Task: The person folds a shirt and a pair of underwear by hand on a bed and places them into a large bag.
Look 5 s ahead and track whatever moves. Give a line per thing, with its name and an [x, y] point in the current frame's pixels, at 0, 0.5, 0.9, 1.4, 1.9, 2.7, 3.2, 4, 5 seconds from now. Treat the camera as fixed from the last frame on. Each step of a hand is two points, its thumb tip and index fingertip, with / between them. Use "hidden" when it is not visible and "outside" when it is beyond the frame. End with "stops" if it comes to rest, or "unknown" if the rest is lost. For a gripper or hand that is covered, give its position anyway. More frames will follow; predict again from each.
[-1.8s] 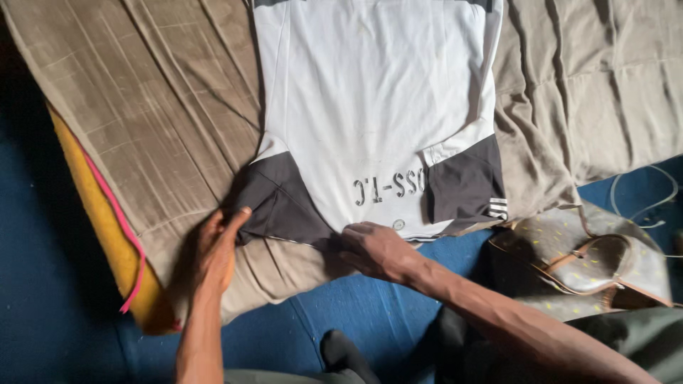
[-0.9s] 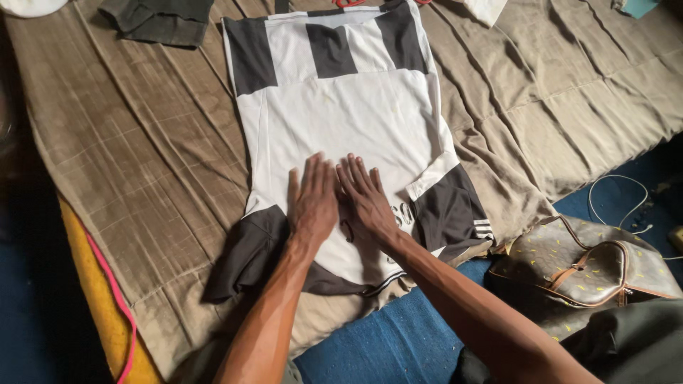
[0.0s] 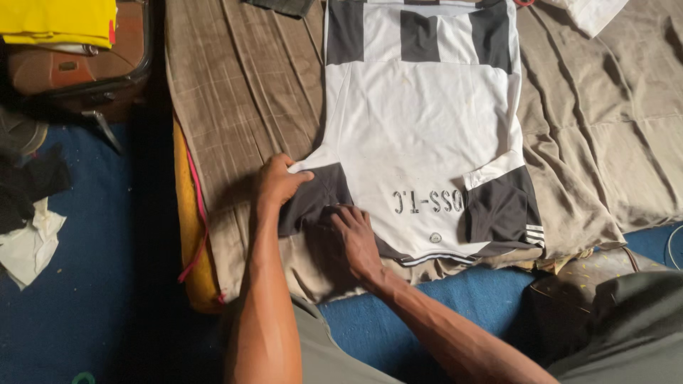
left hand: [311, 176]/[294, 170] [333, 153]/[328, 149] [354, 193]/[334, 183] [342, 235]/[333, 215] [337, 244]/[332, 232] [353, 222]/[335, 214] [374, 211]/[360, 188] [375, 213]/[374, 177] [493, 157]/[482, 147]
right hand: [337, 243]/[333, 218] [334, 205]/[341, 193] [399, 197]/[393, 201] [413, 196]/[404, 201] [408, 195]/[401, 207] [352, 199]/[349, 163] [468, 209]/[473, 204] [480, 191]/[499, 160] [528, 174]/[534, 173]

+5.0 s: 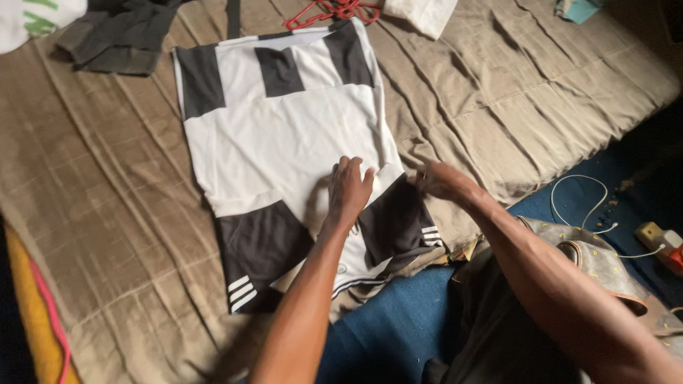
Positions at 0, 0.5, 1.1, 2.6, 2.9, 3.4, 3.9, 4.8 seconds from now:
black and white jersey shirt: [297, 155] [301, 158] [310, 156] [297, 142] [299, 150] [307, 153] [303, 152] [298, 140]
left hand: [373, 170]/[362, 162] [405, 155]/[398, 155] [336, 152]/[315, 122] [254, 78]/[236, 57] [230, 59]/[218, 46] [212, 64]/[209, 57] [182, 56]/[183, 59] [271, 53]/[249, 30]
right hand: [413, 176]/[420, 173] [419, 183]/[425, 186] [377, 150]/[372, 124] [326, 65]/[328, 39] [325, 43]/[324, 24] [345, 46]/[343, 40] [358, 38]/[349, 29] [301, 68]/[292, 39]

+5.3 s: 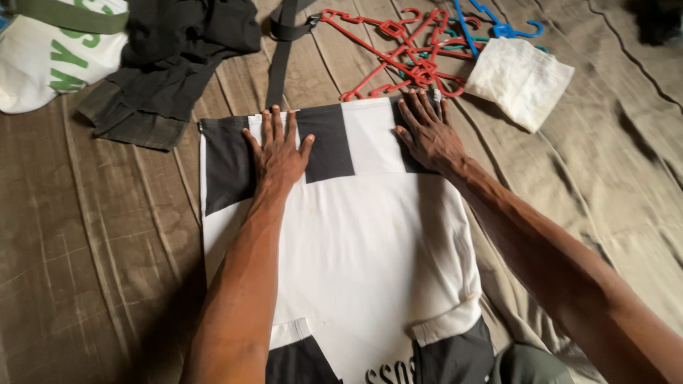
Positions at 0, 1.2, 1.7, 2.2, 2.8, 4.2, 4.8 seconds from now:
black and white jersey shirt: [341, 243] [343, 241] [335, 237] [329, 236] [342, 241] [349, 264] [348, 275]
left hand: [310, 136]/[289, 112] [437, 143]/[431, 147] [428, 135]/[424, 132] [408, 130]/[402, 133] [391, 130]/[385, 143] [409, 187]/[395, 196] [405, 200]/[390, 185]
right hand: [398, 133]/[402, 102] [472, 231]/[479, 218] [463, 235]/[464, 214] [435, 248]/[428, 218] [412, 251]/[406, 222] [511, 362]/[528, 350] outside/[533, 380]

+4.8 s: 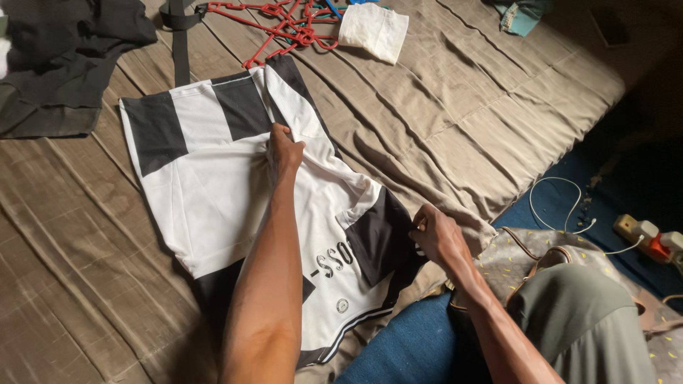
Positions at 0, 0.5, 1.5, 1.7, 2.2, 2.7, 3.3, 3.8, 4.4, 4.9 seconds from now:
black and white jersey shirt: [272, 208] [261, 212] [257, 211] [256, 214] [258, 211] [253, 218] [269, 219] [260, 218] [259, 220] [257, 213]
left hand: [305, 143]/[289, 134] [308, 133]/[295, 151] [300, 131]/[296, 134] [308, 126]/[293, 123] [292, 114]/[283, 116] [263, 109]/[261, 113] [249, 110]/[241, 105] [240, 116]/[225, 101] [243, 126]/[232, 109] [259, 131]/[243, 110]
right hand: [413, 235]/[418, 226] [351, 288]/[354, 279] [346, 283]/[350, 267] [344, 287]/[345, 269] [345, 279]/[352, 267] [342, 291]/[337, 262] [334, 292]/[326, 267] [322, 290]/[325, 272] [303, 251]/[314, 249] [270, 214]/[275, 175]

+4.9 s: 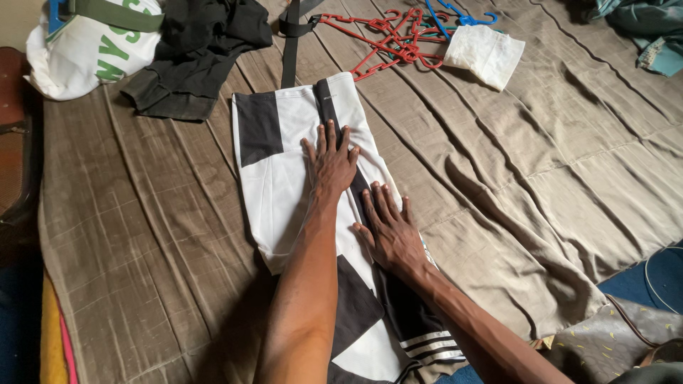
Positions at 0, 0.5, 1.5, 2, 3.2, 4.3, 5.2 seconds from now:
black and white jersey shirt: [341, 224] [333, 230] [347, 231] [358, 229] [370, 228] [365, 226] [361, 219]
left hand: [358, 148]/[347, 127] [299, 143]/[277, 128] [278, 164]/[267, 162] [311, 159]/[305, 153] [341, 153]/[335, 151] [334, 164]/[333, 150] [318, 162]/[309, 134]
right hand: [357, 228]/[368, 192] [351, 230]/[366, 194] [315, 303]/[323, 303] [353, 293]/[357, 298] [379, 288]/[386, 295] [344, 264]/[346, 229] [321, 113]/[327, 112]

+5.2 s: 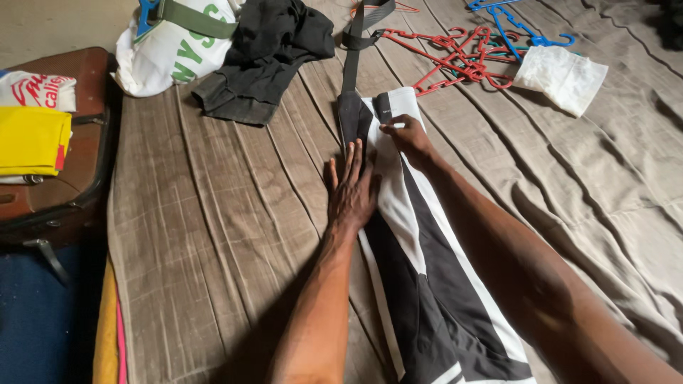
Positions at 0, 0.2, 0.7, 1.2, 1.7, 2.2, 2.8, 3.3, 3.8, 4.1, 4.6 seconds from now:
black and white jersey shirt: [416, 240] [412, 241] [410, 238] [408, 234] [412, 236] [405, 235] [402, 235] [411, 259] [422, 259] [419, 252] [434, 272]
left hand: [378, 177]/[371, 148] [376, 178]/[371, 152] [373, 181]/[369, 156] [371, 183]/[365, 158] [378, 189]/[367, 160] [375, 185]/[363, 161] [387, 191]/[365, 158] [399, 251]/[388, 216] outside outside outside
right hand: [382, 127]/[387, 126] [380, 110]/[381, 103] [361, 101]/[371, 102] [351, 150]/[348, 119] [347, 129]/[345, 103] [365, 166]/[365, 134] [401, 208]/[408, 177] [423, 272]/[415, 230] outside/[464, 363] outside outside

